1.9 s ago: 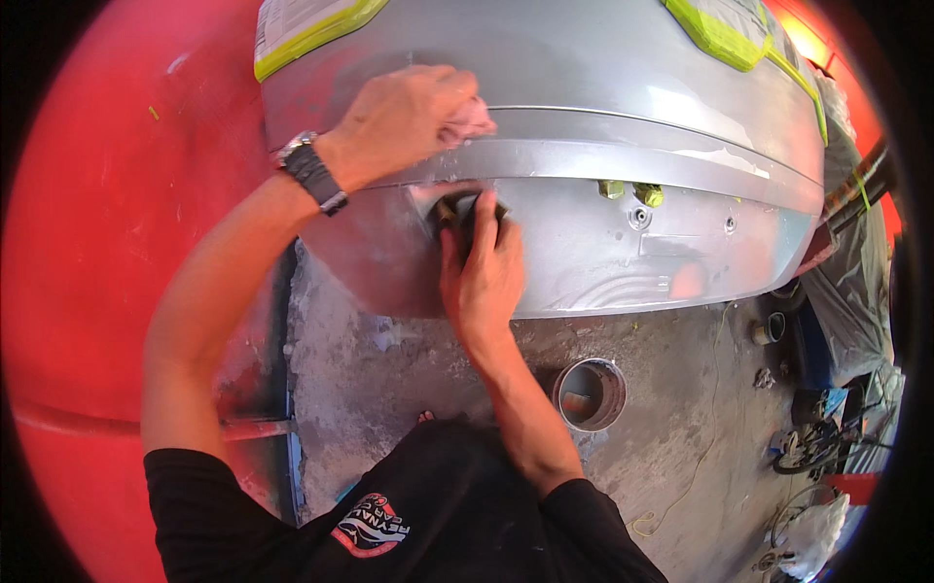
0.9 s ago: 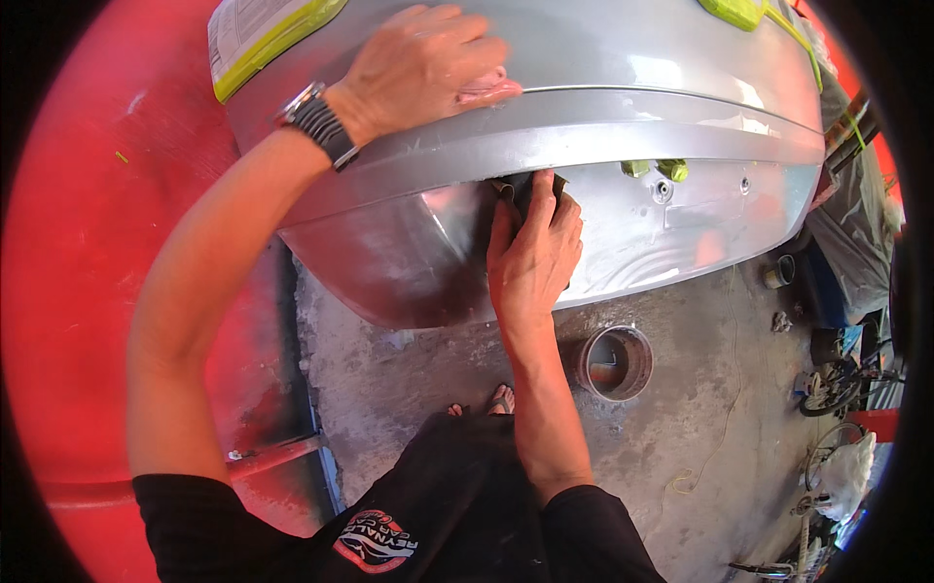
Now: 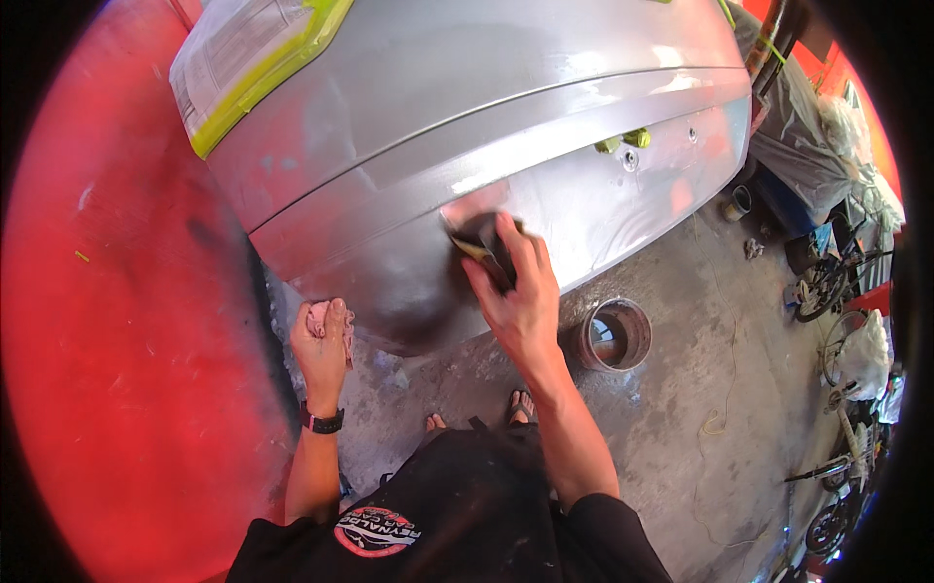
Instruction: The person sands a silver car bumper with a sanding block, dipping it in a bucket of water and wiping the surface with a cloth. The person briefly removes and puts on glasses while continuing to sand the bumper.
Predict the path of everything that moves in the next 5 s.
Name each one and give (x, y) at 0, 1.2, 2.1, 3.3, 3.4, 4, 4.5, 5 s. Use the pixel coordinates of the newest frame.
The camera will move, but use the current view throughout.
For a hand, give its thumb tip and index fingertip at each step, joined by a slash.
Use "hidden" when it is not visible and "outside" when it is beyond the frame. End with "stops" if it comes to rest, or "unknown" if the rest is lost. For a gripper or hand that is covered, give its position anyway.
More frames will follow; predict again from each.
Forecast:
black sandpaper sheet: (489, 243) (511, 219) (479, 225) (490, 206) (483, 208) (551, 173) (482, 228) (516, 191)
dark sanding block: (482, 248) (507, 223) (470, 224) (483, 203) (475, 207) (475, 219) (474, 229) (508, 190)
right hand: (466, 258)/(499, 207) (493, 233)/(527, 190) (455, 238)/(493, 194) (472, 213)/(510, 178) (470, 219)/(505, 183) (531, 181)/(565, 152) (464, 235)/(502, 191) (495, 206)/(531, 170)

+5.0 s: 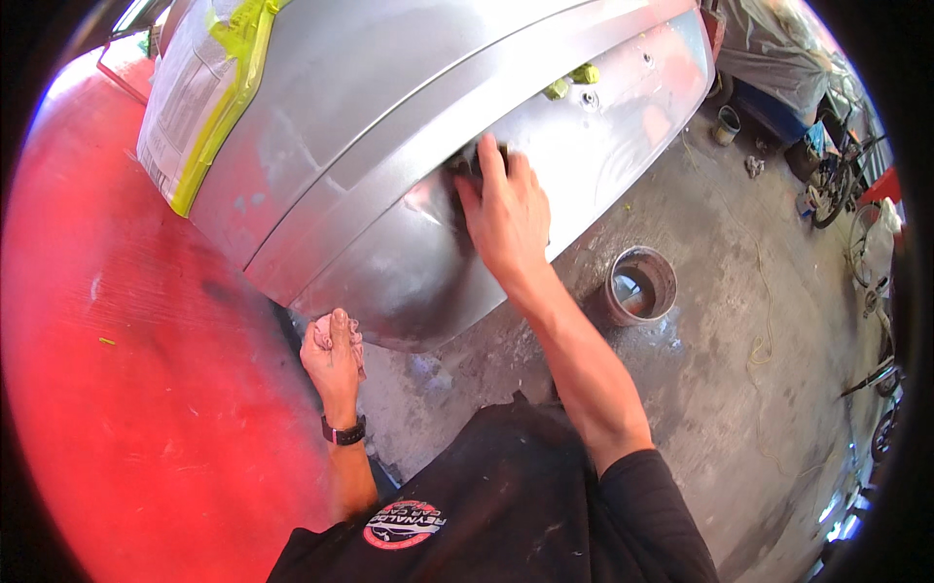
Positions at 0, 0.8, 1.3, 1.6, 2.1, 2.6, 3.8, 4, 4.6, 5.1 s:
black sandpaper sheet: (479, 163) (485, 157) (461, 199) (463, 184) (473, 160) (470, 201) (470, 182) (482, 147) (531, 271) (492, 343)
dark sanding block: (471, 165) (478, 158) (452, 200) (456, 185) (466, 163) (463, 203) (461, 184) (473, 151) (525, 271) (487, 346)
right hand: (464, 184)/(487, 138) (474, 179)/(492, 130) (453, 219)/(473, 170) (454, 200)/(473, 153) (463, 184)/(481, 138) (460, 220)/(481, 169) (457, 200)/(476, 155) (472, 169)/(487, 123) (499, 272)/(489, 187) (453, 360)/(403, 272)

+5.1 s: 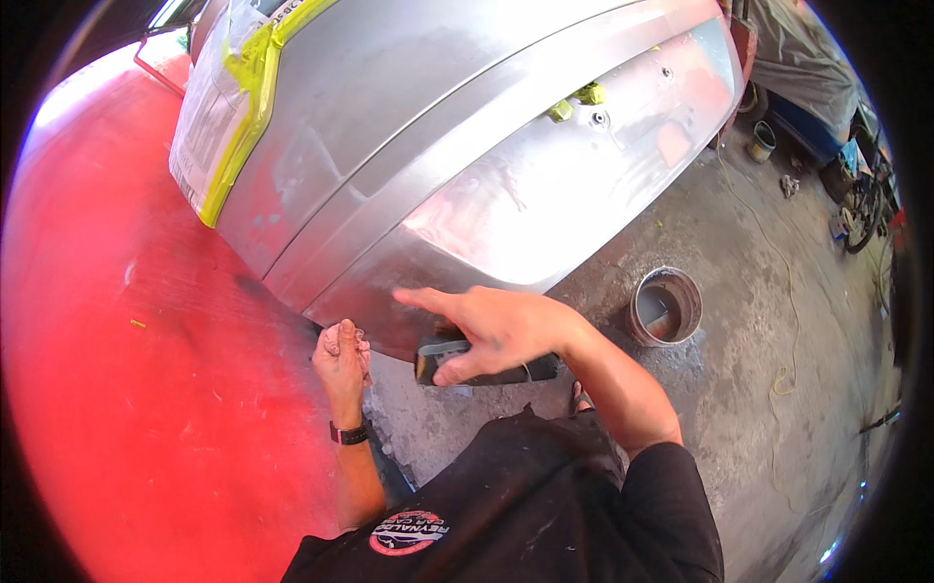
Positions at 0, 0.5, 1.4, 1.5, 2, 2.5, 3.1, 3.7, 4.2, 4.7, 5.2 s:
black sandpaper sheet: (482, 364) (456, 221) (442, 233) (444, 235) (448, 224) (468, 218) (594, 240) (666, 326) (689, 302) (683, 299) (679, 282)
dark sanding block: (476, 366) (445, 224) (434, 240) (435, 242) (437, 227) (458, 220) (592, 243) (658, 335) (679, 315) (670, 315) (681, 308)
pink cloth: (343, 345) (347, 344) (354, 339) (356, 341) (352, 338) (351, 343) (347, 370) (563, 356) (567, 342) (550, 346) (597, 316)
left hand: (344, 319)/(350, 335) (347, 321)/(353, 335) (356, 320)/(365, 333) (358, 319)/(364, 332) (353, 316)/(362, 328) (350, 318)/(356, 329) (344, 348)/(347, 351) (585, 359)/(586, 345) (588, 339)/(585, 330) (571, 345)/(564, 334) (616, 320)/(610, 296)
right hand: (442, 376)/(403, 292) (441, 239)/(460, 188) (428, 250)/(446, 194) (431, 253)/(446, 200) (427, 241)/(453, 195) (455, 236)/(477, 186) (600, 205)/(608, 192) (692, 316)/(672, 303) (702, 285)/(709, 298) (696, 286)/(701, 291) (698, 285)/(695, 283)

